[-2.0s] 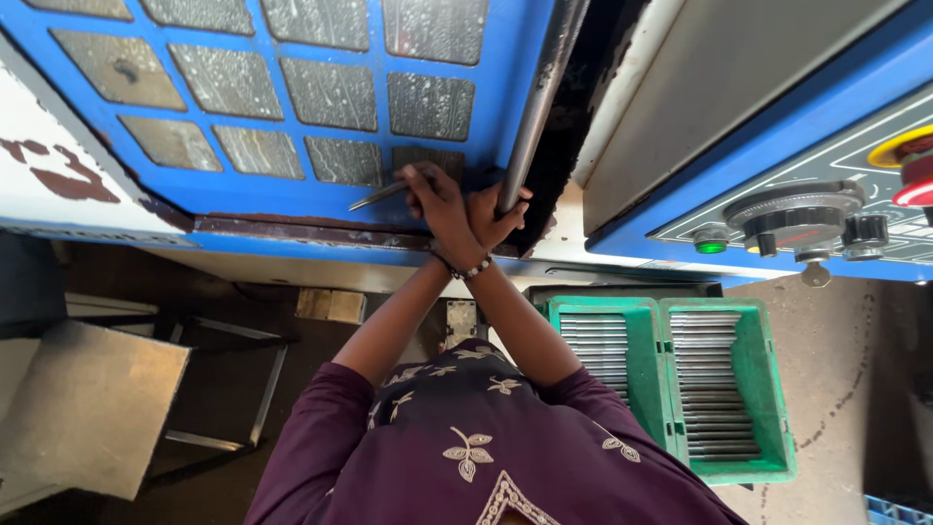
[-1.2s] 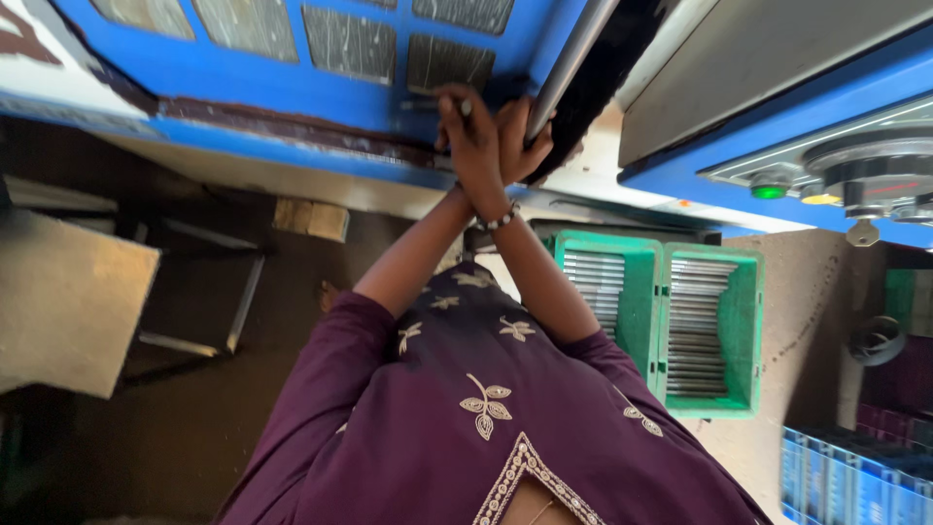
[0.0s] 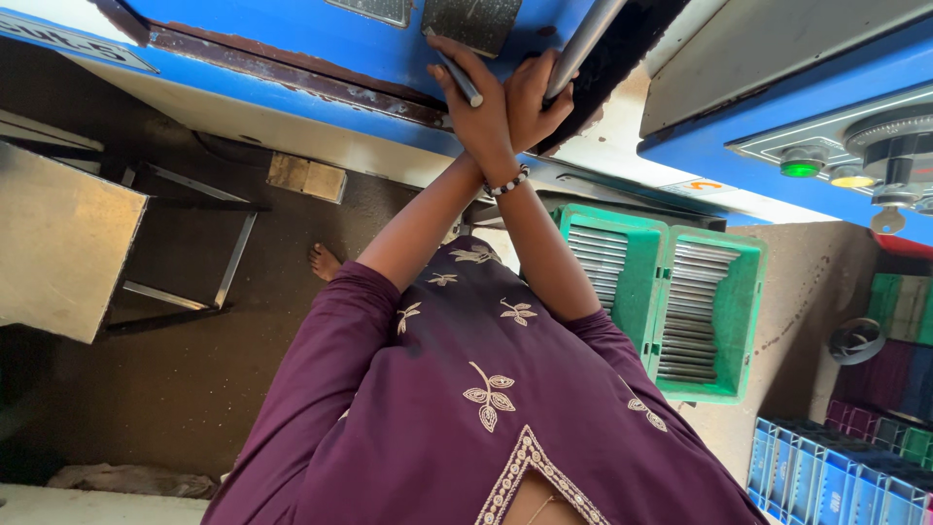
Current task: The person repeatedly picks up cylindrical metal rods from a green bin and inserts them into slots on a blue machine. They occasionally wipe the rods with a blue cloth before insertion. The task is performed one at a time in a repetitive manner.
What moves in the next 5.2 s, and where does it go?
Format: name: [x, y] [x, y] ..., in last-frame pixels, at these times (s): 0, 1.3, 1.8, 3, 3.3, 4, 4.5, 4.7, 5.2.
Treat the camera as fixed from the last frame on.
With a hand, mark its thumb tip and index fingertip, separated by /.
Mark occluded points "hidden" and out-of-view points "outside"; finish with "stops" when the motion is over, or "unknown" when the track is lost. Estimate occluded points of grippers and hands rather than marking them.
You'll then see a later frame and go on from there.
steel rod: [456, 73] [434, 91] [435, 90] [435, 89] [437, 90] [443, 87] [444, 83] [442, 85] [439, 88]
right hand: [432, 70]/[430, 38] [415, 89]/[422, 68] [413, 89]/[421, 66] [414, 89]/[423, 71] [420, 90]/[422, 68] [431, 97]/[436, 66] stops

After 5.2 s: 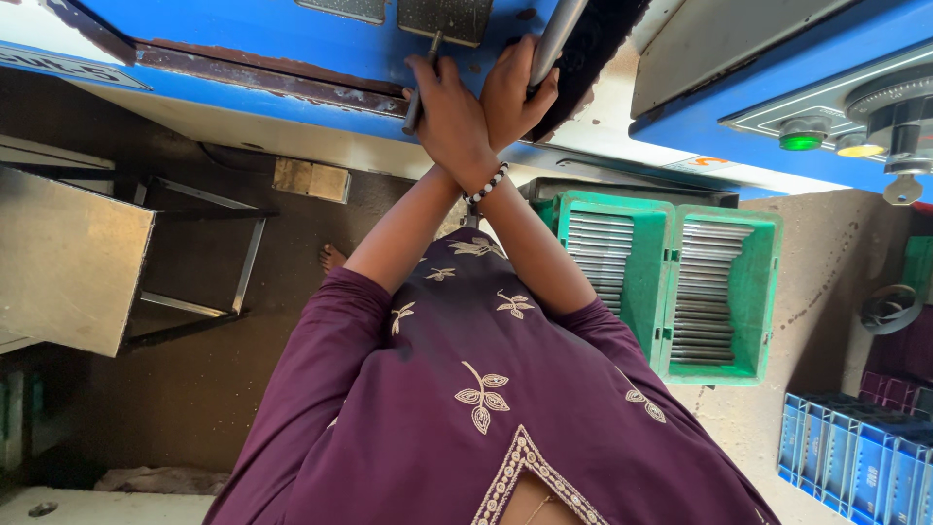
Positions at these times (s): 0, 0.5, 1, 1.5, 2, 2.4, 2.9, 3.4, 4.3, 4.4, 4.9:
steel rod: [421, 83] [419, 83] [419, 82] [417, 77] [415, 75] [413, 83] [404, 74] [388, 60] [281, 36] [286, 37] [293, 47]
blue sliding machine door with windows: [332, 28] [334, 29] [335, 30] [336, 29] [335, 34] [335, 35] [329, 34] [325, 2] outside outside outside
left hand: [558, 70]/[547, 53] [558, 71]/[551, 52] [559, 70]/[552, 51] [559, 71]/[550, 51] [559, 71]/[548, 53] [558, 71]/[546, 54] [565, 80]/[548, 45] [546, 86]/[538, 50] [438, 52]/[422, 22] [437, 53]/[425, 27] [431, 59]/[424, 36]
right hand: [409, 92]/[411, 61] [409, 92]/[402, 72] [408, 91]/[400, 73] [409, 90]/[395, 62] [399, 89]/[404, 57] [398, 94]/[400, 71] [392, 74]/[388, 46] [363, 49]/[363, 25] [249, 29]/[250, 11] [251, 28]/[250, 15] [261, 52]/[265, 55]

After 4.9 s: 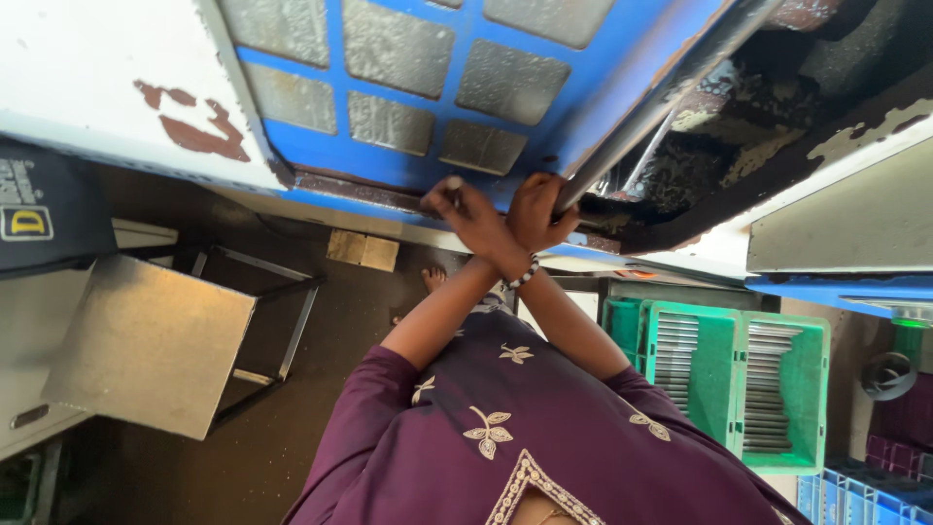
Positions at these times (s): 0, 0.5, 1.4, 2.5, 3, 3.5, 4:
steel rod: [455, 194] [406, 191] [461, 237] [435, 70] [462, 66] [434, 71] [445, 73]
steel rod: hidden hidden hidden [434, 25] [472, 30] [452, 36] [440, 27]
blue sliding machine door with windows: [408, 66] [393, 15] outside [325, 49] [321, 48] [309, 37] [309, 52]
left hand: [571, 208]/[568, 191] [517, 194]/[515, 184] [470, 187]/[467, 184] [337, 142]/[337, 135] [335, 142]/[334, 136] [335, 149]/[333, 143] [331, 148]/[327, 144]
right hand: [431, 199]/[428, 197] [397, 203]/[388, 184] [454, 200]/[433, 223] [454, 30]/[437, 28] [517, 19]/[481, 31] [460, 20]/[445, 33] [432, 43]/[460, 32]

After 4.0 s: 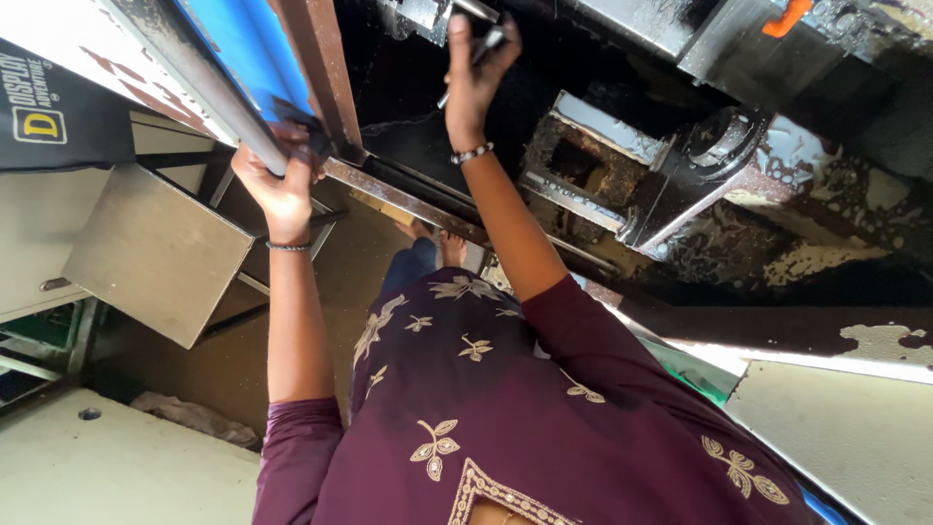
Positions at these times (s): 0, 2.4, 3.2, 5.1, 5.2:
steel rod: [475, 9] [643, 482] [502, 415] hidden hidden
blue sliding machine door with windows: [251, 61] hidden [576, 98] stops
right hand: [456, 31]/[503, 15] [637, 485]/[639, 474] [496, 420]/[489, 408] unknown

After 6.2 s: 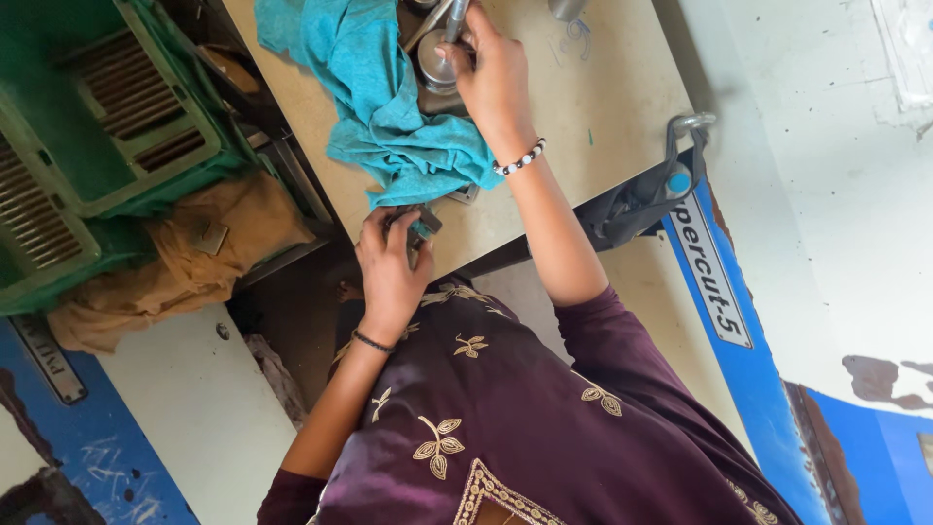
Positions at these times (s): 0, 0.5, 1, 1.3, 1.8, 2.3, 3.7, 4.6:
steel rod: [456, 17] [459, 55] [427, 186] [430, 185] [513, 143] [480, 131] [479, 175] [484, 189]
flat notched metal gauge: [418, 225] [407, 232] [400, 183] [426, 180] [382, 153] stops
small steel gauge block: [464, 193] hidden hidden hidden hidden [470, 170] [465, 210] [470, 217]
left hand: [426, 246]/[413, 213] [407, 230]/[394, 222] [371, 174]/[383, 172] [402, 164]/[418, 159] [379, 128]/[376, 123] [473, 212]/[476, 178] [455, 172]/[463, 174] [463, 179]/[469, 175]
right hand: [441, 45]/[456, 10] [441, 63]/[456, 44] [436, 195]/[438, 190] [447, 191]/[450, 183] [478, 157]/[494, 166] [459, 133]/[478, 129] [496, 192]/[480, 199] [492, 199]/[492, 209]

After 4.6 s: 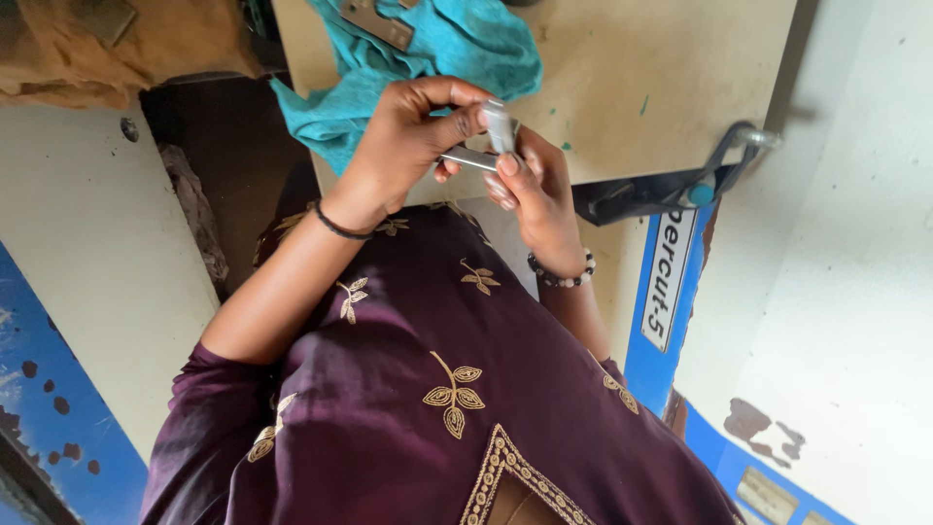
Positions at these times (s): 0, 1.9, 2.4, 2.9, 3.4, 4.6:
steel rod: [501, 134] outside outside outside outside outside
left hand: [480, 109]/[489, 103] outside outside outside outside outside

